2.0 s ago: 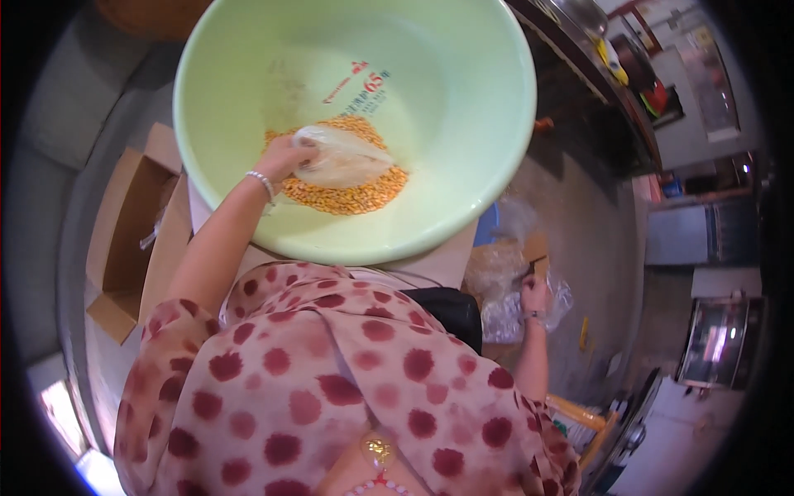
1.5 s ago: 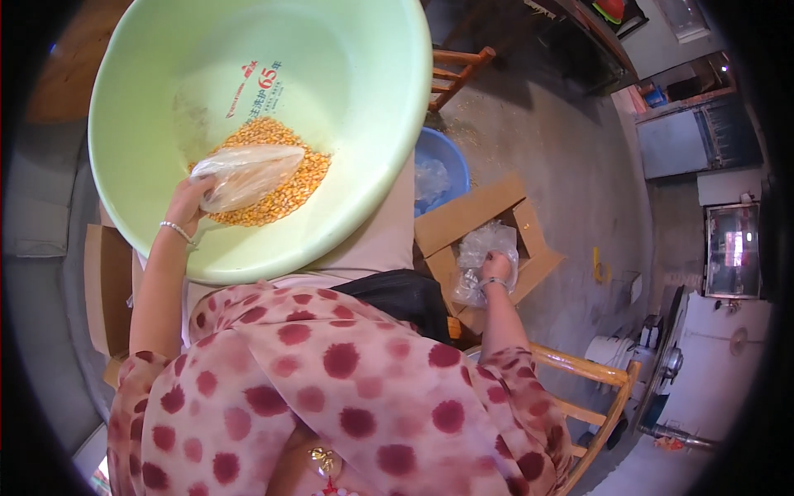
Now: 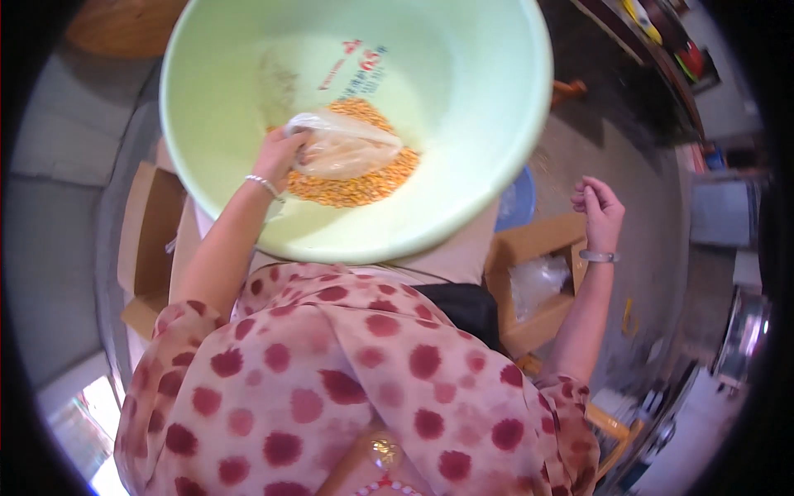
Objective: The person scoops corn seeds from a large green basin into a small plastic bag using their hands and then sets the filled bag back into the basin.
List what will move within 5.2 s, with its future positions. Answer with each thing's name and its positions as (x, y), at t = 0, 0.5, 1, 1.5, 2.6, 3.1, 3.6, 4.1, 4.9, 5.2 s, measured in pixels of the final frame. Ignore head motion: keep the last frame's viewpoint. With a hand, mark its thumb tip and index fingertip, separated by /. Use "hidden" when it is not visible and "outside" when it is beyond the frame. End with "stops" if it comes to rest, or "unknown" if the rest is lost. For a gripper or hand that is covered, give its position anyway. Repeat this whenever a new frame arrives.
translucent white plastic bag: (345, 146) (314, 125) (323, 126) (341, 133) (326, 136) (330, 135) (331, 137) (320, 136) (325, 128) (329, 129)
left hand: (305, 134)/(308, 134) (292, 125)/(296, 122) (293, 118)/(289, 130) (317, 131)/(313, 144) (305, 143)/(301, 142) (297, 130)/(296, 135) (307, 133)/(303, 119) (291, 111)/(294, 122) (295, 119)/(292, 124) (305, 135)/(291, 127)
right hand: (582, 190)/(576, 182) (315, 125)/(315, 111) (375, 131)/(373, 129) (361, 176)/(365, 159) (335, 113)/(331, 108) (374, 175)/(384, 163) (366, 180)/(376, 178) (315, 117)/(320, 123) (366, 152)/(367, 155) (346, 187)/(357, 173)

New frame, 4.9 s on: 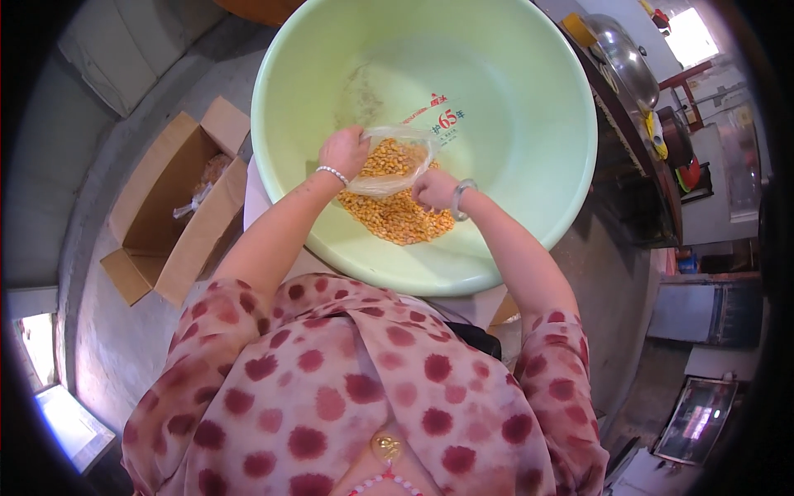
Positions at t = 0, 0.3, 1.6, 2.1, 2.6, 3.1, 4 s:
left hand: (369, 139)/(361, 142) (373, 158)/(359, 144) (361, 147)/(357, 147) (363, 151)/(359, 144) (376, 147)/(363, 142) (370, 140)/(363, 142) (352, 160)/(343, 143)
right hand: (417, 194)/(414, 196) (385, 216)/(395, 208) (394, 156)/(386, 154) (412, 212)/(421, 213) (406, 204)/(415, 208) (392, 135)/(388, 142) (420, 144)/(422, 148)

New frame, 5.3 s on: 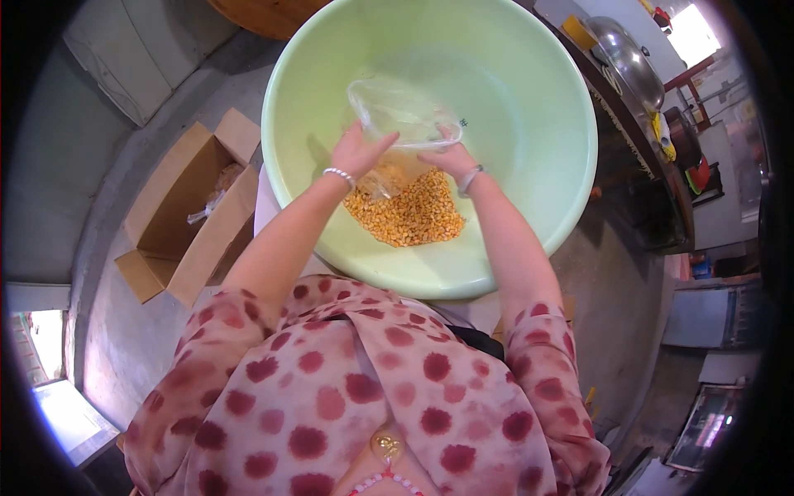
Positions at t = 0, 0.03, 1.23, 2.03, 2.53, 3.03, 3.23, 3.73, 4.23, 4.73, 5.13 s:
translucent white plastic bag: (399, 139) (401, 139) (395, 179) (380, 180) (375, 183) (377, 181) (380, 179) (383, 183) (374, 190) stops
left hand: (392, 152)/(370, 122) (391, 141)/(370, 126) (384, 140)/(391, 136) (361, 154)/(366, 153) (357, 152)/(359, 150) (383, 144)/(380, 115) (389, 163)/(375, 129) (382, 160)/(383, 161) (383, 170)/(387, 161) (379, 158)/(381, 161) (386, 165)/(382, 173)
right hand: (426, 164)/(435, 130) (421, 155)/(430, 125) (414, 136)/(409, 140) (402, 142)/(395, 144) (384, 153)/(383, 154) (370, 158)/(373, 163) (384, 141)/(382, 149) (394, 147)/(392, 151) (397, 147)/(389, 150) (387, 157)/(386, 160) (394, 154)/(398, 152)

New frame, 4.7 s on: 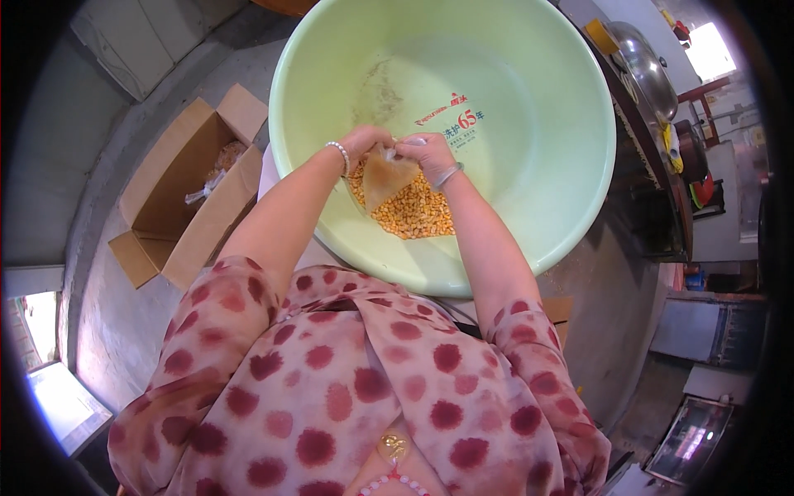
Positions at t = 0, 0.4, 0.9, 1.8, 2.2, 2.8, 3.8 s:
translucent white plastic bag: (387, 176) (386, 180) (386, 172) (385, 183) (391, 184) (391, 175) (163, 158)
left hand: (390, 143)/(392, 146) (397, 150)/(391, 158) (388, 122)/(390, 122) (395, 139)/(400, 140) (388, 177)/(406, 145) (402, 173)/(389, 166) (164, 144)/(161, 154)
right hand: (400, 144)/(398, 147) (406, 141)/(410, 139) (403, 144)/(404, 138) (390, 151)/(387, 147) (394, 161)/(394, 153) (410, 173)/(404, 167) (452, 186)/(446, 178)

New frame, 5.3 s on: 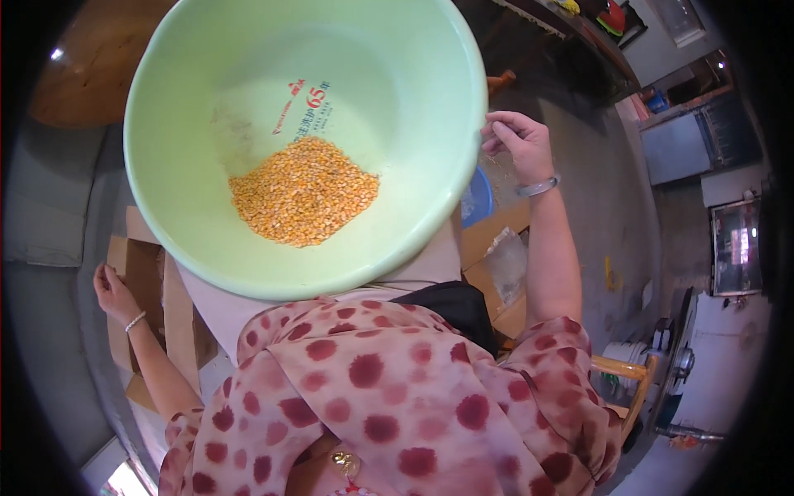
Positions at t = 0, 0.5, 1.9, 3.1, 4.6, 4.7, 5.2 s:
large crumpled clear plastic bag: (506, 263) (515, 261) (535, 222) (507, 275) (516, 272) stops
left hand: (111, 265)/(111, 264) (289, 234)/(290, 197) (298, 236)/(296, 208) (286, 237)/(286, 209) (273, 242)/(273, 216) (275, 242)/(274, 216) (273, 234)/(271, 208)
right hand: (495, 128)/(486, 121) (499, 248)/(514, 232) (577, 242)/(579, 233) (516, 264)/(517, 267) (485, 271)/(496, 270) (485, 269)/(489, 273) (548, 263)/(545, 264)

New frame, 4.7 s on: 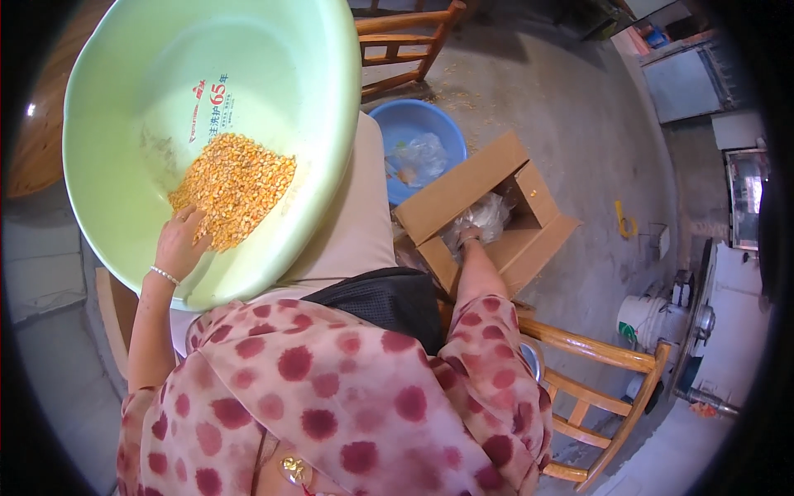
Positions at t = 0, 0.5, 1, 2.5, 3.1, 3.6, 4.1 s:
small shiny clear plastic bag: hidden (504, 217) (524, 222) (487, 219) (494, 216) (489, 234) (470, 244)
left hand: (204, 239)/(200, 213) (201, 231)/(196, 206) (198, 225)/(193, 202) (200, 233)/(195, 209) (208, 227)/(202, 202) (219, 213)/(216, 189) (436, 272)/(454, 235)
right hand: (459, 223)/(466, 226) (523, 216)/(521, 217) (566, 225)/(570, 218) (497, 221)/(502, 219) (514, 235)/(515, 239) (515, 228)/(511, 233) (451, 252)/(455, 252)

